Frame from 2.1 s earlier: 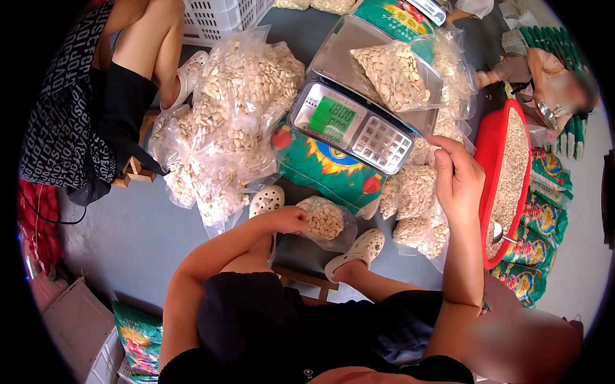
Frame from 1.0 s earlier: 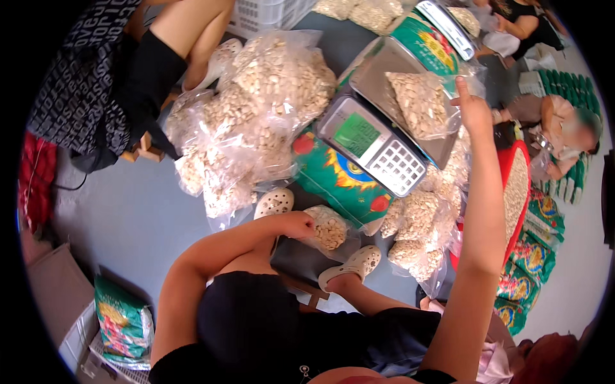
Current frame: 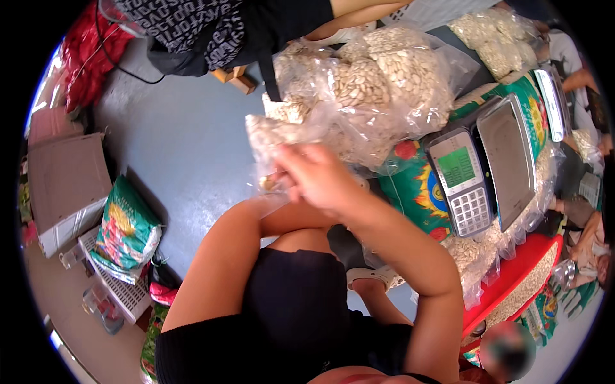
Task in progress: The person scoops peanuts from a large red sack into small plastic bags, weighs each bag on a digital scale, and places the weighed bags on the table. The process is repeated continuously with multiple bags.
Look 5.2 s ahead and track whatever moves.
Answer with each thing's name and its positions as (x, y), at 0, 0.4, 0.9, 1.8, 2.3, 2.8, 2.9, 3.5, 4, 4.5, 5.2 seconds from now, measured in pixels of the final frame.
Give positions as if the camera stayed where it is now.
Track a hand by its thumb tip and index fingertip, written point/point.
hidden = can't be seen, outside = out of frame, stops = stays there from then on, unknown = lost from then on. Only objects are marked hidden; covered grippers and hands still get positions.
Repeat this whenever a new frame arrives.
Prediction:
clear plastic bag of seeds: (275, 146) (224, 168) (251, 156) stops
clear plastic bag of seeds: (463, 254) (463, 254) (463, 254) (463, 278) (551, 220) (518, 178) (518, 178) (514, 174) (514, 193) (506, 163) (506, 165)
open plastic bag of seeds: (383, 228) (382, 224) (383, 230) (386, 238) (386, 236) (386, 235) (385, 234) (386, 235) (385, 235) (394, 238) (384, 227)
left hand: (371, 236)/(363, 232) (362, 232)/(354, 228) (361, 233)/(353, 229) (374, 242)/(365, 237) (374, 242)/(363, 238) (373, 241)/(362, 236) (373, 241)/(362, 236) (375, 240)/(362, 234) (367, 242)/(356, 237) (386, 242)/(376, 236) (374, 243)/(362, 233)
right hand: (282, 144)/(278, 169) (227, 146)/(227, 163) (420, 219)/(421, 221) (481, 279)/(477, 285) (557, 257)/(553, 270) (543, 215)/(543, 218) (544, 214)/(546, 213) (529, 199)/(529, 193) (532, 216)/(534, 206) (521, 178)/(531, 166) (521, 170)/(532, 165)

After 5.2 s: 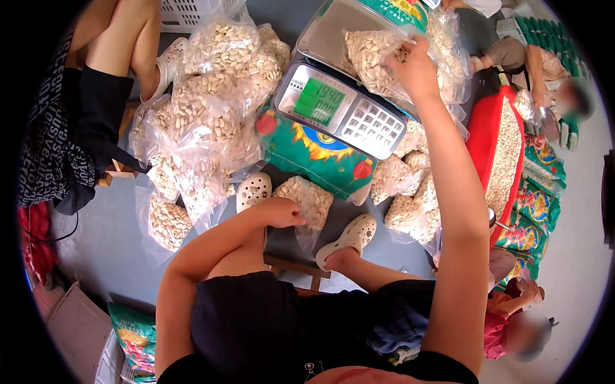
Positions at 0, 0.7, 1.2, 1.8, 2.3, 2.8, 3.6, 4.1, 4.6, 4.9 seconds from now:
handful of seeds: hidden hidden hidden (435, 107) (306, 223) (327, 197) (307, 221) hidden hidden hidden
left hand: (305, 222)/(291, 221) (305, 224)/(289, 225) (300, 229)/(288, 236) (308, 230)/(299, 241) (305, 233)/(294, 243) (301, 217)/(293, 230) (300, 229)/(289, 239) stops
right hand: (392, 53)/(404, 39) (395, 44)/(397, 37) (409, 40)/(415, 33) (424, 88)/(419, 90) (296, 213)/(294, 222) (327, 190)/(329, 188) (303, 205)/(302, 214) (319, 209)/(319, 221) (370, 146)/(366, 137) (406, 61)/(408, 59)

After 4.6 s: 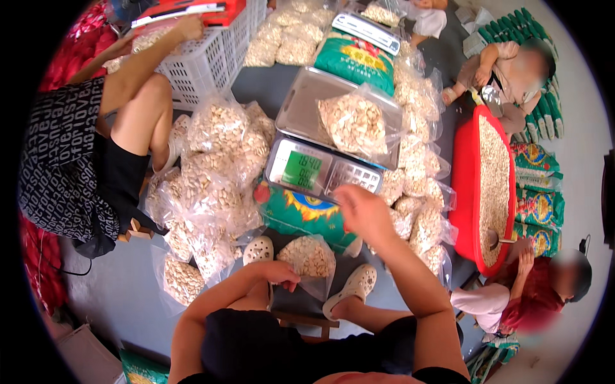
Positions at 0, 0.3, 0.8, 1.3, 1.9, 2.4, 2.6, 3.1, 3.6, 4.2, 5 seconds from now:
clear plastic bag of seeds: (354, 123) (354, 125) (354, 126) (356, 126) (356, 126) (356, 126) (356, 126) (356, 126) (354, 125) (350, 120) (225, 146)
handful of seeds: hidden hidden hidden (338, 274) (314, 268) hidden hidden hidden hidden hidden hidden
right hand: (348, 200)/(344, 193) (374, 119)/(376, 116) (371, 110)/(372, 112) (323, 261)/(319, 271) (318, 263)/(314, 264) (324, 264)/(322, 262) (384, 190)/(383, 182) (399, 143)/(398, 142) (370, 108)/(371, 109) (378, 86)/(374, 84) (288, 209)/(307, 199)

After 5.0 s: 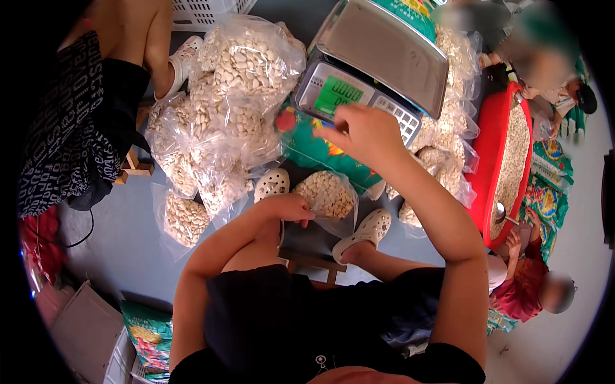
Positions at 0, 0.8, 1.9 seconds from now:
open plastic bag of seeds: (327, 196) (357, 199) (397, 47)
left hand: (316, 219)/(303, 226) (337, 192)/(309, 204) (255, 188)/(244, 184)
right hand: (324, 140)/(345, 131) (409, 196)/(409, 202) (451, 228)/(456, 224)

